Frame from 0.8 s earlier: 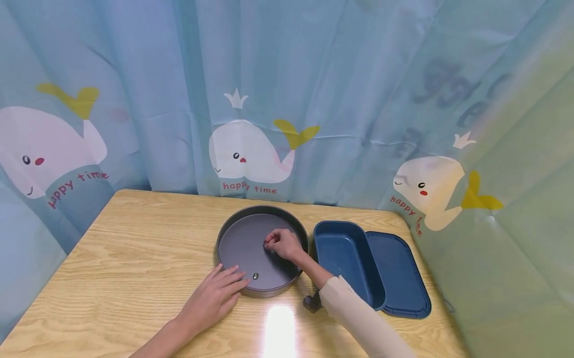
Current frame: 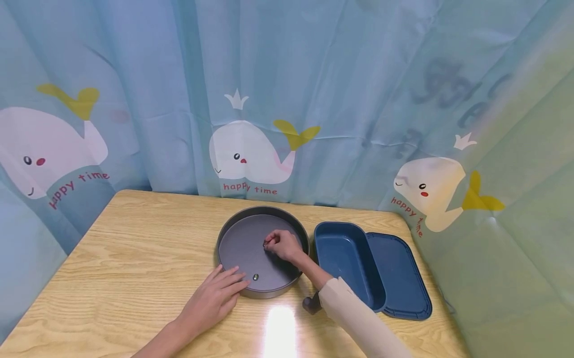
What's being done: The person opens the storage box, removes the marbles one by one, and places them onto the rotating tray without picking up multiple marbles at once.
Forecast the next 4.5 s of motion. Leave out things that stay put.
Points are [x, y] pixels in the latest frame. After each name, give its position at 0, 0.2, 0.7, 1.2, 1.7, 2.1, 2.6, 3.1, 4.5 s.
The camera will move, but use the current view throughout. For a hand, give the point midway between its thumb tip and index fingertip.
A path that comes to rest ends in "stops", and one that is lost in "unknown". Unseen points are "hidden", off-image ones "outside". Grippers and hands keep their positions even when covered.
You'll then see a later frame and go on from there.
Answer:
red glass marble: [265, 246] [266, 246] [263, 247] [253, 265] [253, 265] [253, 265] [253, 265] [253, 265] hidden
right hand: [266, 246] [266, 245] [267, 243] [275, 232] [301, 225] [324, 236] [327, 251] [324, 261] [324, 278]

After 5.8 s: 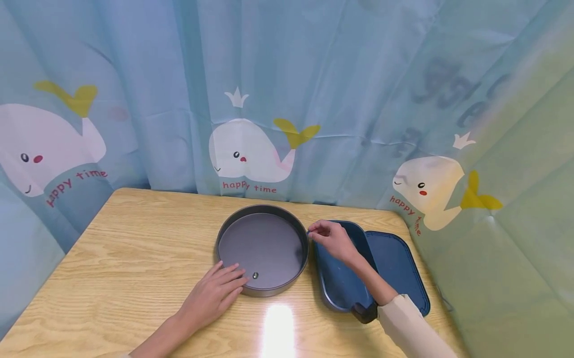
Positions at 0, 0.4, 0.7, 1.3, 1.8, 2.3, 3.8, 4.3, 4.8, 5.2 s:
blue glass marble: [310, 235] [292, 232] [286, 232] [279, 232] [277, 235] [277, 235] [242, 267] stops
right hand: [308, 234] [292, 232] [285, 232] [278, 234] [277, 235] [277, 235] [299, 226] [322, 249] [322, 272] [323, 279]

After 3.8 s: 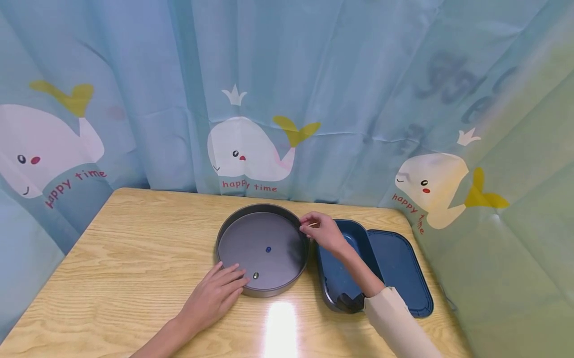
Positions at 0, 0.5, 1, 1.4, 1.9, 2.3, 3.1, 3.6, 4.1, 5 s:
dark green glass marble: hidden hidden hidden hidden hidden [325, 273] [329, 256] [319, 246] [303, 239] [279, 236]
right hand: [300, 226] [323, 249] [323, 272] [324, 279] [325, 277] [325, 276] [328, 256] [318, 246] [302, 238] [279, 236]

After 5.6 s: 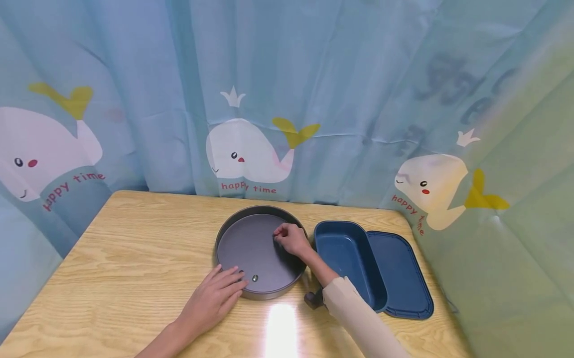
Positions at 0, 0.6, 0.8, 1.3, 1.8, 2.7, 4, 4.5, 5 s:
dark green glass marble: [274, 237] [275, 235] [274, 234] [275, 234] [273, 233] [262, 242] hidden hidden hidden
right hand: [274, 238] [274, 234] [274, 235] [274, 234] [274, 234] [279, 231] [326, 264] [325, 273] [324, 279]

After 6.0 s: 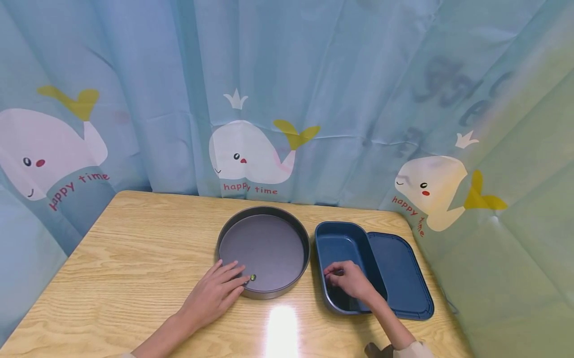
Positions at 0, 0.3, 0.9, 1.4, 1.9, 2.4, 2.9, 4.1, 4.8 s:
dark glass marble: [327, 276] [328, 270] [319, 254] [300, 243] [283, 241] [277, 237] stops
right hand: [326, 278] [327, 270] [318, 253] [297, 243] [282, 242] [276, 238] stops

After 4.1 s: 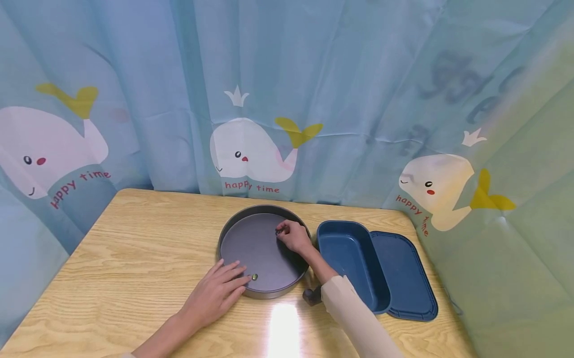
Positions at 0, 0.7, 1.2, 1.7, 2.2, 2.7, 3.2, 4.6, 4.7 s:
yellow-green glass marble: hidden hidden hidden hidden hidden hidden [331, 289] [330, 278] [330, 275]
right hand: [277, 234] [277, 233] [286, 229] [315, 241] [331, 275] [331, 291] [331, 295] [329, 280] [329, 277]

